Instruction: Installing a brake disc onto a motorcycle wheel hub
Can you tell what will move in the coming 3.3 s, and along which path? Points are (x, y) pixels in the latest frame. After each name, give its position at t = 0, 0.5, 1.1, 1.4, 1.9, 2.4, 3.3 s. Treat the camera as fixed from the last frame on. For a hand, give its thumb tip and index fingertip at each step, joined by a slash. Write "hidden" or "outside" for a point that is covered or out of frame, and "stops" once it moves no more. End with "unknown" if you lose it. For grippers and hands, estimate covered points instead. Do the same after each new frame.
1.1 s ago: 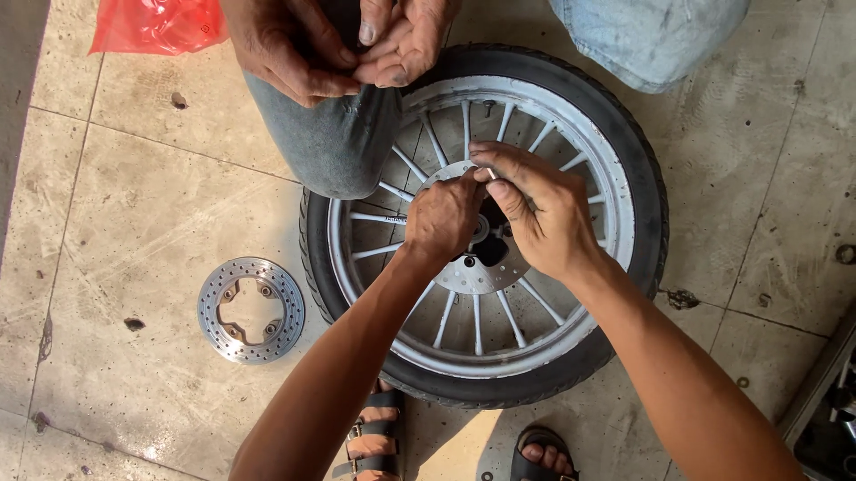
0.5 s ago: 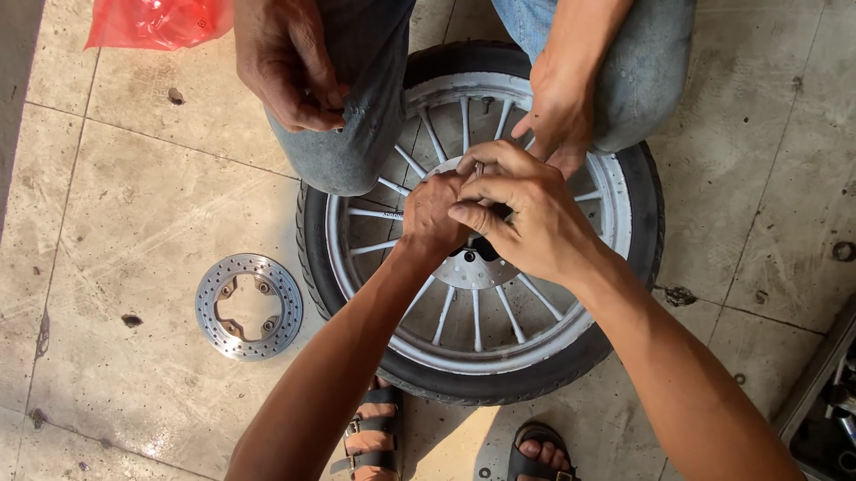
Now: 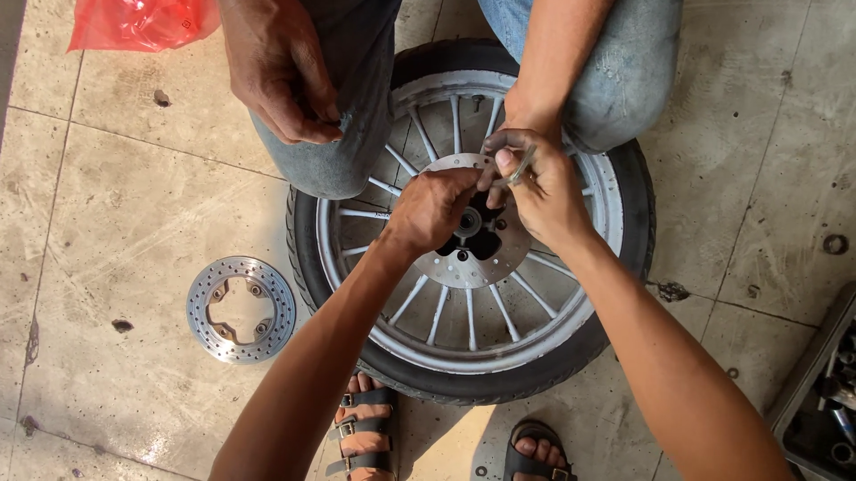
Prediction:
metal L-shaped hex key: (516, 171) (500, 171) (485, 138) (511, 162) (495, 154) (488, 144) (463, 148)
left hand: (476, 190)/(487, 189) (481, 184)/(481, 173) (472, 184)/(467, 167) (475, 181)/(464, 172) (465, 183)/(452, 169) (462, 182)/(451, 175) (459, 184)/(444, 187)
right hand: (498, 155)/(485, 146) (469, 173)/(479, 148) (472, 161)/(469, 143) (474, 173)/(483, 145) (473, 170)/(477, 123) (474, 169)/(470, 137) (447, 166)/(446, 159)

